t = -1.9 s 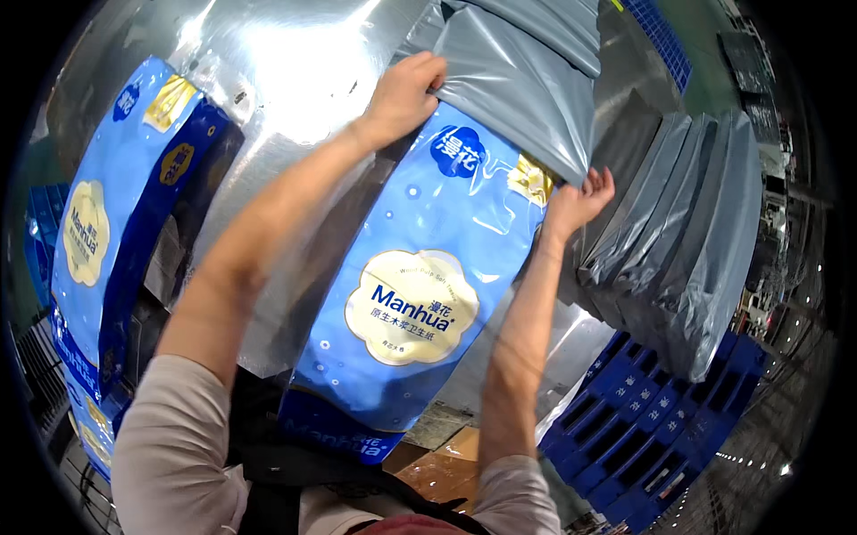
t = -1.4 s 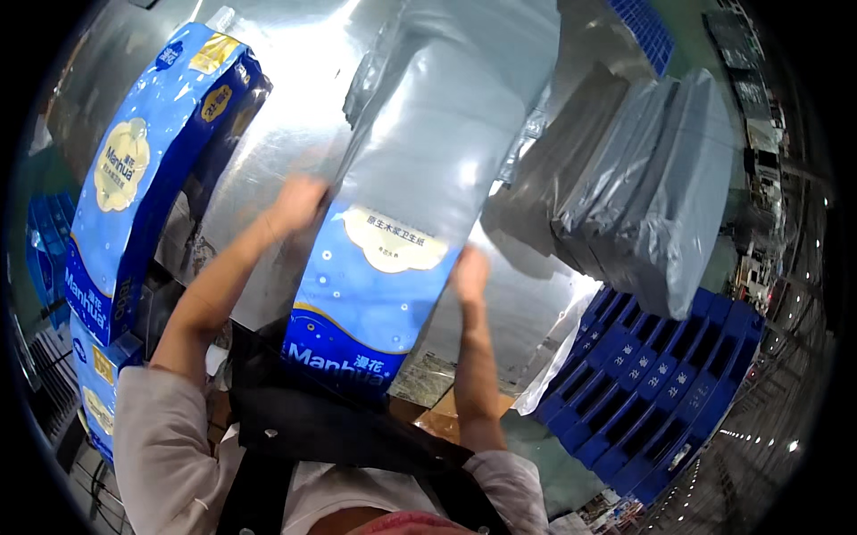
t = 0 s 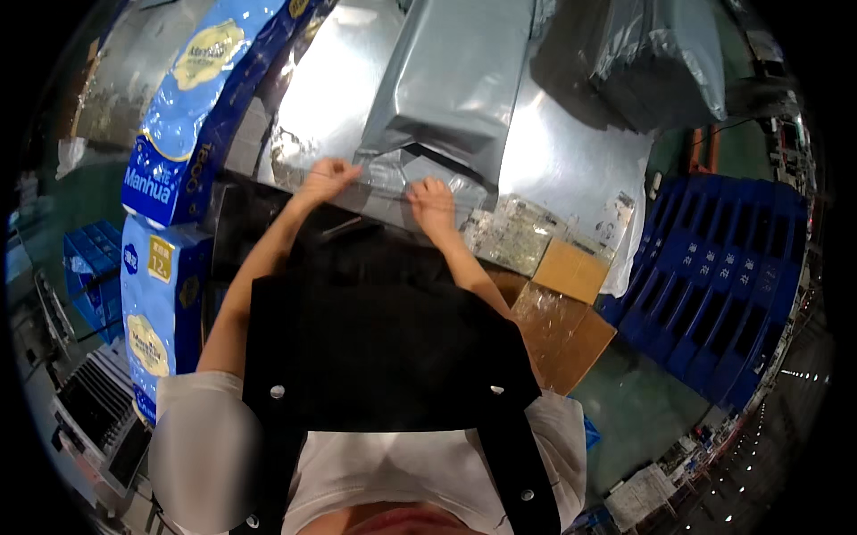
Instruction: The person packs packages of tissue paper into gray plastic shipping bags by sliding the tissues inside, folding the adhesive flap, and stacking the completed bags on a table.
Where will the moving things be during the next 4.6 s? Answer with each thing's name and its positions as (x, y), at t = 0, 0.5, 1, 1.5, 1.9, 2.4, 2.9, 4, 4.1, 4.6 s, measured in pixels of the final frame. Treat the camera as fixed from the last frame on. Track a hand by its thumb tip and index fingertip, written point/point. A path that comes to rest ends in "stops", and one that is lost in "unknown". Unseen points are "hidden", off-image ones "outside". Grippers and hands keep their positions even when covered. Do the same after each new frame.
gray plastic shipping bag: (449, 80) (438, 115) (425, 126) (435, 117) (445, 99) (448, 76) (701, 80) (722, 37) stops
blue Manhua tissue pack: (208, 87) (208, 87) (208, 87) (208, 87) (208, 87) (208, 87) (208, 87) (271, 45) (282, 56) (349, 29)
left hand: (359, 169)/(349, 182) (353, 160)/(346, 161) (346, 161)/(338, 166) (362, 154)/(384, 151) (355, 115)/(363, 110) (412, 26)/(411, 37) unknown
right hand: (411, 198)/(413, 187) (407, 188)/(409, 184) (481, 281)/(480, 272) (495, 191)/(472, 175) (527, 150)/(526, 149) (522, 71)/(523, 76) (781, 130)/(770, 113) (418, 117)/(428, 108) (356, 92)/(368, 80) (427, 26)/(411, 38)

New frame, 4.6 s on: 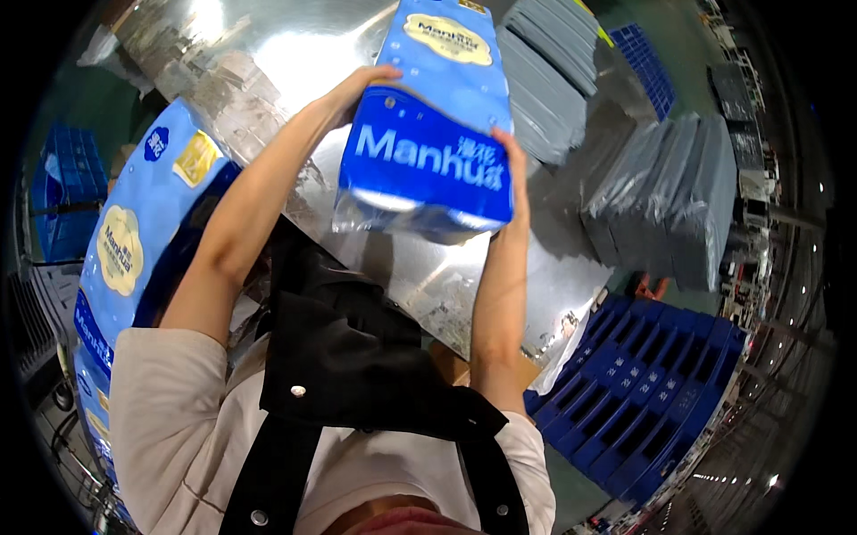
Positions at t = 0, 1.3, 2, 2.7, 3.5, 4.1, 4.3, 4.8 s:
blue Manhua tissue pack: (435, 100) (466, 275) (417, 295) (417, 295) hidden hidden hidden hidden
gray plastic shipping bag: (542, 107) (486, 105) (497, 126) (418, 257) (424, 259) (403, 294) (399, 308) (404, 312)
left hand: (401, 74)/(403, 92) (466, 143)/(470, 138) (430, 139)/(437, 134) (309, 375)/(307, 366) (341, 364)/(334, 356) (324, 359)/(318, 357) (324, 356)/(319, 351) (275, 356)/(271, 349)
right hand: (495, 131)/(474, 131) (552, 144)/(551, 155) (548, 190)/(568, 180) (429, 385)/(433, 381) (400, 346)/(412, 335) (363, 371)/(371, 362) (357, 381)/(365, 376) (410, 463)/(411, 458)

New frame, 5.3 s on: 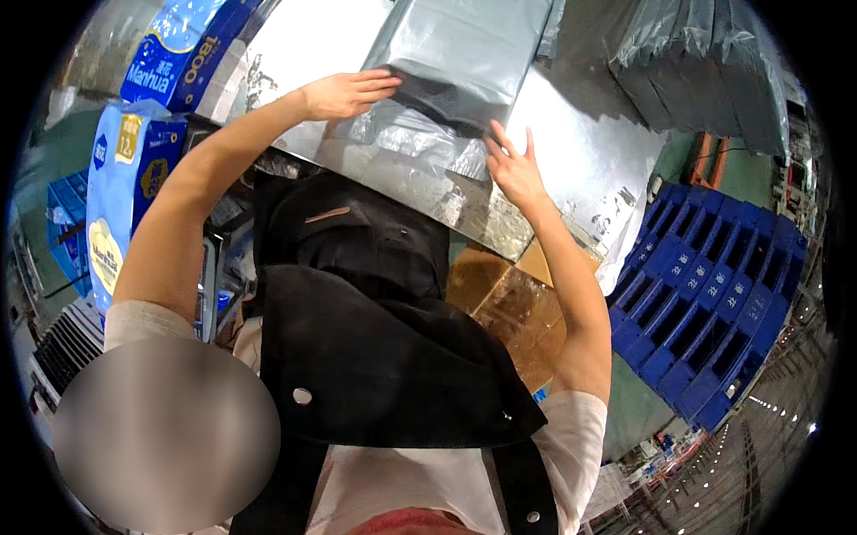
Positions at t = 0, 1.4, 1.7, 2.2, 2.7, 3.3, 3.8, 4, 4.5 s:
blue Manhua tissue pack: (127, 207) (127, 207) (127, 207) (127, 207) (190, 184) (232, 56) outside (435, 74) (460, 133)

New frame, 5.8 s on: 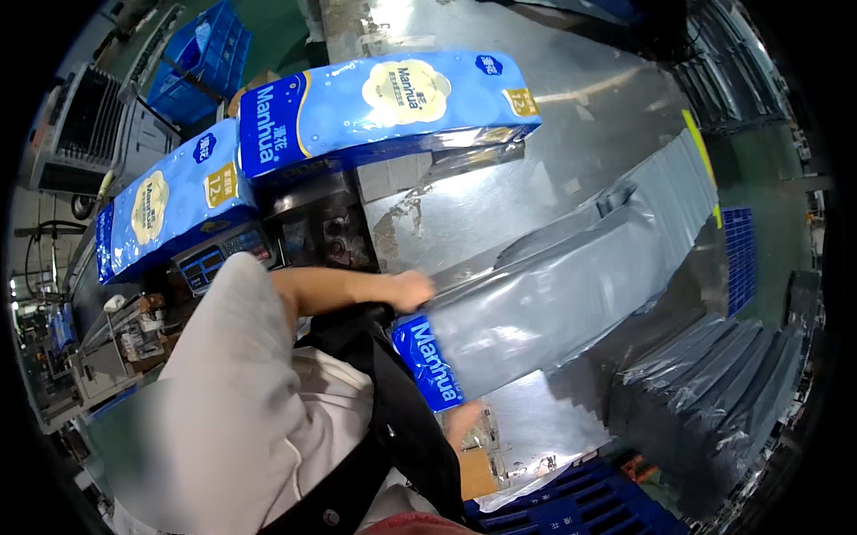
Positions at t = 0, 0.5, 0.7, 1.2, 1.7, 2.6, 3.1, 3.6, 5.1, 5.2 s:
gray plastic shipping bag: (549, 301) (562, 302) (555, 292) (546, 295) (522, 310) (505, 323) (536, 314) (631, 424) (762, 467) (762, 467)
blue Manhua tissue pack: (388, 107) (388, 107) (388, 107) (388, 107) (388, 107) (388, 107) (388, 107) (388, 107) (437, 118) (432, 119)
left hand: (418, 303)/(424, 298) (439, 296)/(427, 292) (429, 296)/(417, 304) (421, 305)/(415, 299) (422, 285)/(417, 281) (433, 276)/(441, 277) (529, 254)/(526, 257) (666, 408)/(663, 400) (348, 82)/(348, 101) (357, 93)/(355, 116)
right hand: (469, 383)/(480, 379) (486, 394)/(481, 405) (465, 365)/(461, 377) (429, 331)/(440, 329) (399, 392)/(402, 390) (501, 407)/(502, 402) (558, 360)/(553, 352) outside/(660, 517) (395, 263)/(404, 259) (390, 222)/(390, 221)

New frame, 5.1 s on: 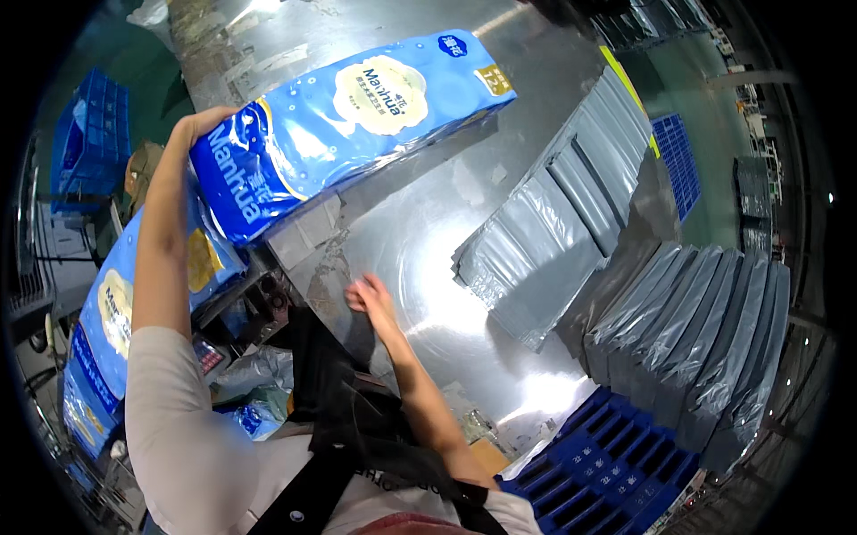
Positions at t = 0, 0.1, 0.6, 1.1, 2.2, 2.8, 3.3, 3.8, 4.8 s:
blue Manhua tissue pack: (355, 123) (351, 126) (495, 229) (467, 376) (442, 430) (442, 430) (442, 430) (442, 430) hidden
gray plastic shipping bag: (525, 257) (525, 257) (525, 257) (525, 257) hidden hidden hidden (436, 279) (420, 331)
left hand: (248, 114)/(254, 135) (263, 125)/(267, 150) (417, 224)/(414, 220) (374, 381)/(369, 372) unknown
right hand: (362, 286)/(367, 275) (343, 249)/(339, 244) (515, 288)/(523, 246) (541, 372)/(556, 368) unknown

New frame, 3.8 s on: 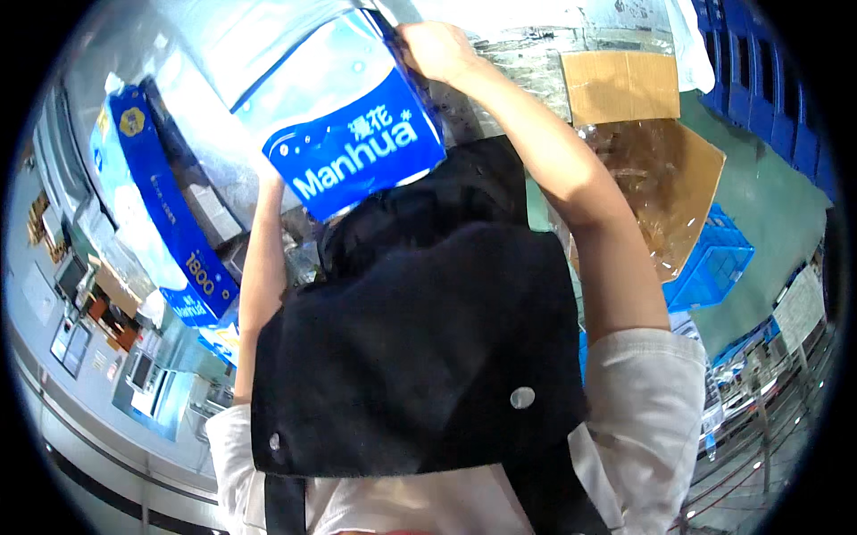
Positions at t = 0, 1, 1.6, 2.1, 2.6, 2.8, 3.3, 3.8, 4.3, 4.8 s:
gray plastic shipping bag: (254, 40) (325, 53) (325, 58) (302, 59) (299, 34) (283, 16) outside hidden hidden hidden
left hand: (254, 135)/(271, 119) (288, 139)/(290, 149) (267, 133)/(270, 131) (227, 163)/(218, 157) (232, 139)/(230, 121) (224, 103)/(226, 97) (137, 79)/(155, 54) unknown
right hand: (405, 49)/(408, 43) (301, 70)/(299, 61) (335, 115)/(331, 110) (567, 181)/(567, 163) outside outside outside unknown

